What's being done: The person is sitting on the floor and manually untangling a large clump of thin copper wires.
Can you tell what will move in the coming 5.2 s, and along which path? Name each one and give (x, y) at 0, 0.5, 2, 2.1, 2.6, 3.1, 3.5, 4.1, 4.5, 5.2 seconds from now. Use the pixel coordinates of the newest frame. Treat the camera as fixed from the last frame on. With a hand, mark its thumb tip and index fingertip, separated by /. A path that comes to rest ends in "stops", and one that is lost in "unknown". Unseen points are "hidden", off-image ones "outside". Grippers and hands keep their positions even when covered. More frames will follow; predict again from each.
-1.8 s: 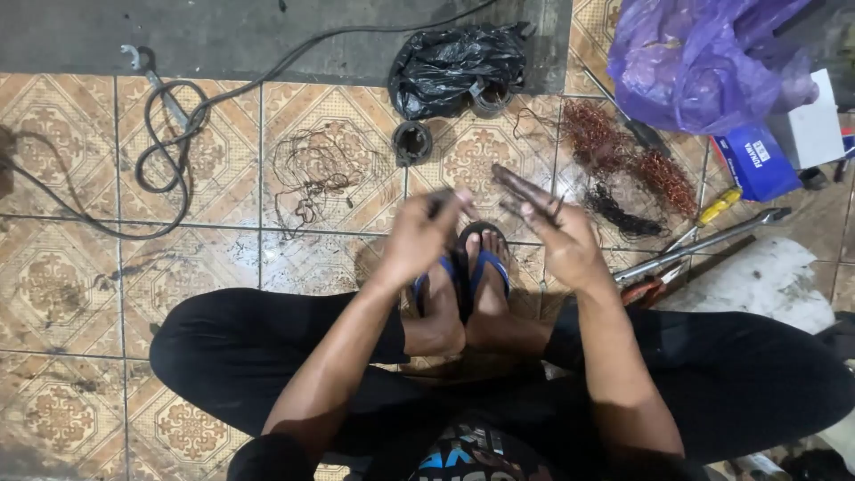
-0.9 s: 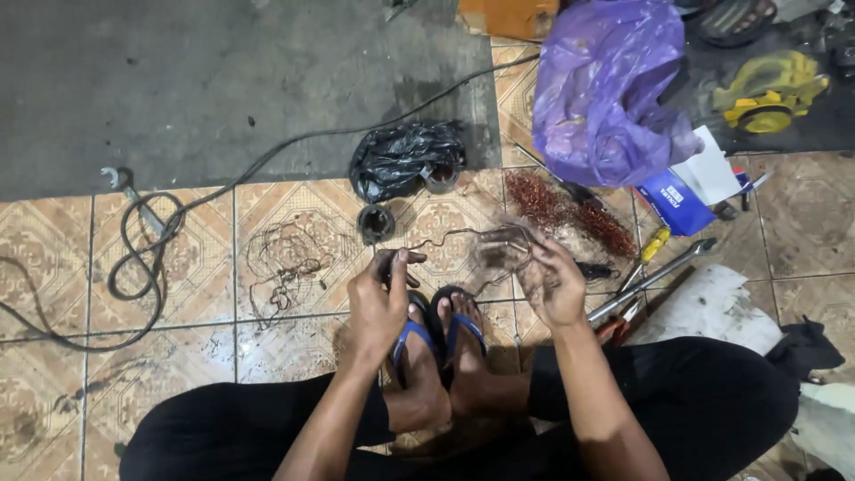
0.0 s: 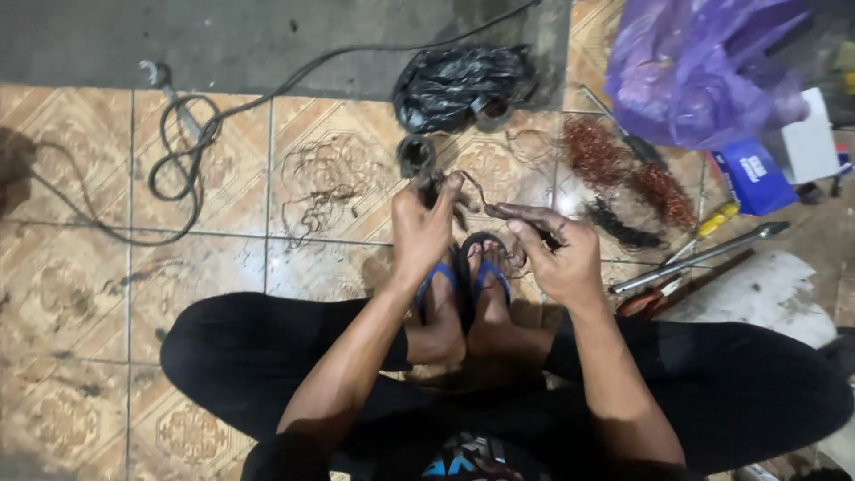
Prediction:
dark thin copper wire bundle: (444, 191) (437, 195) (419, 194) (427, 199) (477, 198) (432, 193) (408, 189) (426, 182) (487, 225) (444, 199)
left hand: (459, 182)/(460, 204) (428, 168)/(456, 177) (420, 179)/(447, 200) (430, 195)/(450, 217) (475, 208)/(491, 221) (468, 178)/(460, 194) (378, 161)/(419, 194) (429, 164)/(441, 197) (492, 227)/(485, 255) (427, 170)/(448, 221)
right hand: (513, 219)/(509, 211) (471, 224)/(466, 216) (508, 214)/(505, 213) (519, 207)/(517, 209) (517, 197)/(518, 185) (476, 224)/(474, 205) (447, 242)/(453, 216) (505, 234)/(516, 228) (512, 220)/(521, 216) (492, 224)/(489, 220)

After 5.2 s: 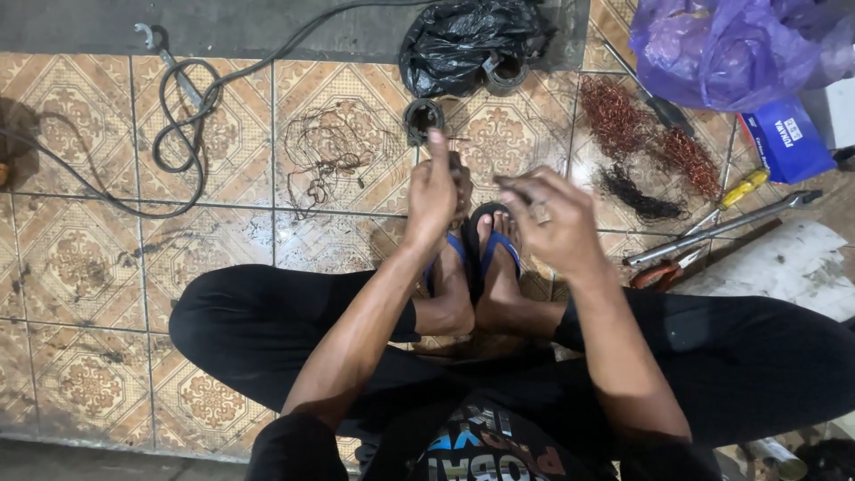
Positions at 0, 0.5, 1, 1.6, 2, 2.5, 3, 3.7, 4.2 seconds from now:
dark thin copper wire bundle: (452, 167) (422, 149) (401, 137) (470, 184) (486, 192) (494, 190) (451, 163) (393, 143) (393, 126)
left hand: (434, 135)/(456, 190) (448, 135)/(453, 162) (415, 123)/(426, 160) (488, 208)/(475, 217) (501, 209)/(485, 235) (517, 210)/(514, 224) (479, 170)/(462, 197) (406, 120)/(412, 151) (417, 113)/(423, 128)
right hand: (502, 193)/(499, 189) (452, 216)/(455, 204) (481, 207)/(475, 200) (511, 198)/(523, 188) (518, 186)/(530, 192) (520, 182)/(525, 191) (532, 179)/(533, 179) (454, 222)/(466, 180) (495, 225)/(497, 233)

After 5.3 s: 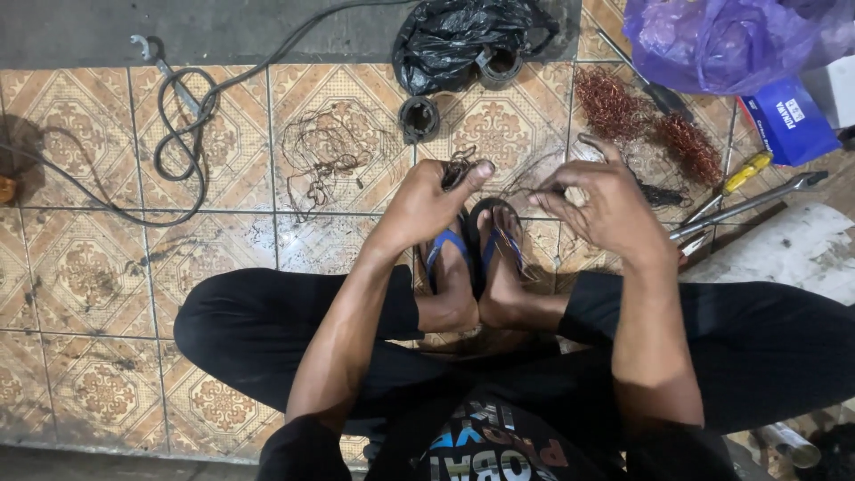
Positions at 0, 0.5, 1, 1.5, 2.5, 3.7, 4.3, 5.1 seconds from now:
dark thin copper wire bundle: (460, 171) (442, 161) (444, 160) (336, 137) (224, 155) (331, 155) (427, 151) (476, 200)
left hand: (485, 173)/(448, 217) (453, 152)/(461, 195) (483, 148)/(474, 171) (317, 98)/(356, 137) (188, 130)/(253, 163) (300, 134)/(362, 156) (458, 153)/(438, 199) (497, 241)/(483, 239)
right hand: (538, 204)/(542, 200) (524, 166)/(526, 179) (484, 188)/(486, 195) (514, 212)/(510, 221) unknown

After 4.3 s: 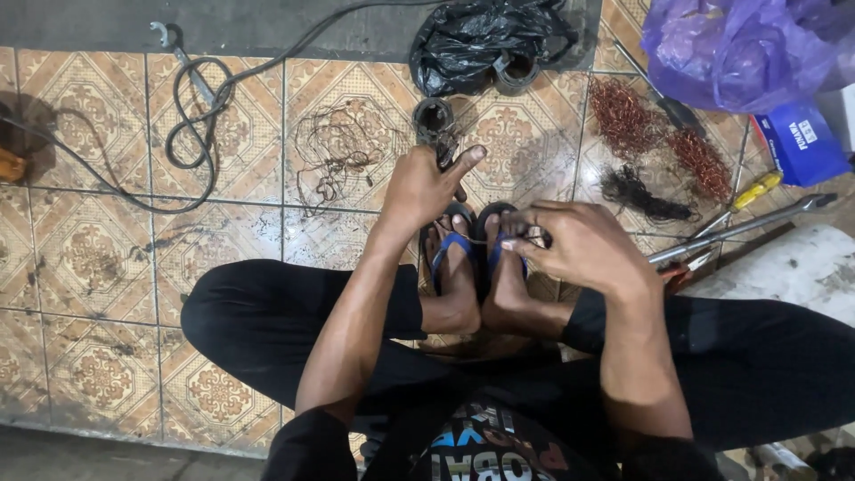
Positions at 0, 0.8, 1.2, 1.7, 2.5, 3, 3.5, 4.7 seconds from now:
dark thin copper wire bundle: (445, 154) (491, 205) (474, 172) (444, 148) (379, 144) (345, 139) (492, 186) (504, 207)
left hand: (475, 158)/(452, 202) (511, 247)/(497, 244) (498, 181)/(482, 202) (463, 138)/(469, 175) (363, 107)/(400, 143) (342, 103)/(373, 140) (516, 198)/(498, 215) (497, 243)/(490, 172)
right hand: (512, 244)/(515, 227) (512, 212)/(547, 176) (574, 166)/(590, 167) (562, 155)/(559, 152) (476, 205)/(483, 195) (529, 217)/(530, 221) (512, 219)/(513, 218) (505, 197)/(516, 201)

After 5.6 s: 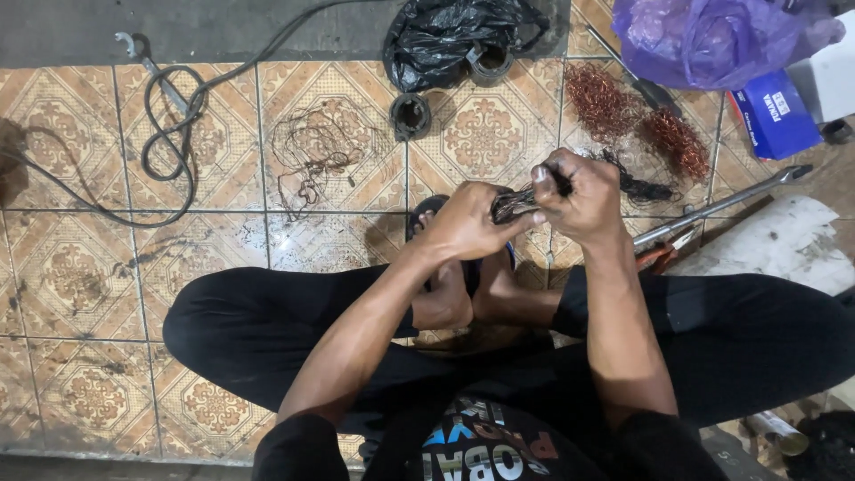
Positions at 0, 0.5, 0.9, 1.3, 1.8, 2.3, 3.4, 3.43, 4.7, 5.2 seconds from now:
dark thin copper wire bundle: (516, 202) (515, 196) (458, 150) (431, 126) (488, 171) (527, 229) (445, 132) (447, 135) (393, 167) (432, 154)
left hand: (533, 224)/(499, 231) (515, 217)/(495, 229) (464, 148)/(461, 198) (437, 135)/(436, 180) (483, 187)/(459, 215) (516, 239)/(499, 255) (459, 127)/(468, 148) (462, 130)/(474, 154) (365, 130)/(389, 157) (429, 136)/(436, 175)
right hand: (533, 175)/(546, 190) (528, 165)/(533, 179) (571, 168)/(560, 142) (555, 181)/(547, 176) (604, 148)/(614, 147) (586, 137)/(589, 139) (471, 191)/(459, 171) (471, 192)/(460, 171) (432, 225)/(432, 216) (473, 195)/(474, 196)

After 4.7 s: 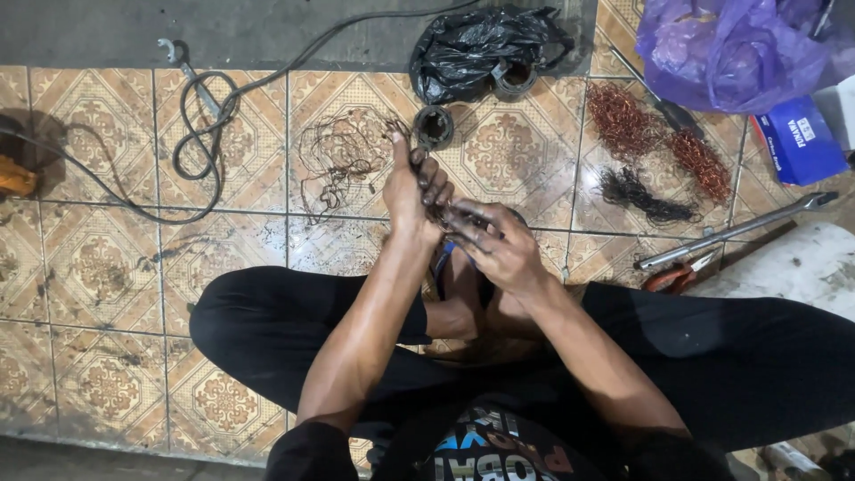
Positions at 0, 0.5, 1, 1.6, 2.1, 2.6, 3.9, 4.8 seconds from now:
dark thin copper wire bundle: (419, 174) (457, 163) (492, 171) (540, 192) (567, 210) (576, 212) (553, 198) (643, 184)
left hand: (394, 137)/(416, 164) (455, 146)/(459, 184) (501, 183)/(500, 208) (511, 192)/(519, 238) (552, 212)/(539, 254) (575, 246)/(544, 243) (560, 232)/(535, 225) (486, 217)/(465, 189)
right hand: (454, 232)/(455, 223) (497, 204)/(497, 206) (503, 207)/(502, 208) (588, 169)/(548, 127) (618, 158)/(587, 201) (633, 152)/(605, 198) (600, 162)/(580, 182) (562, 165)/(551, 156)

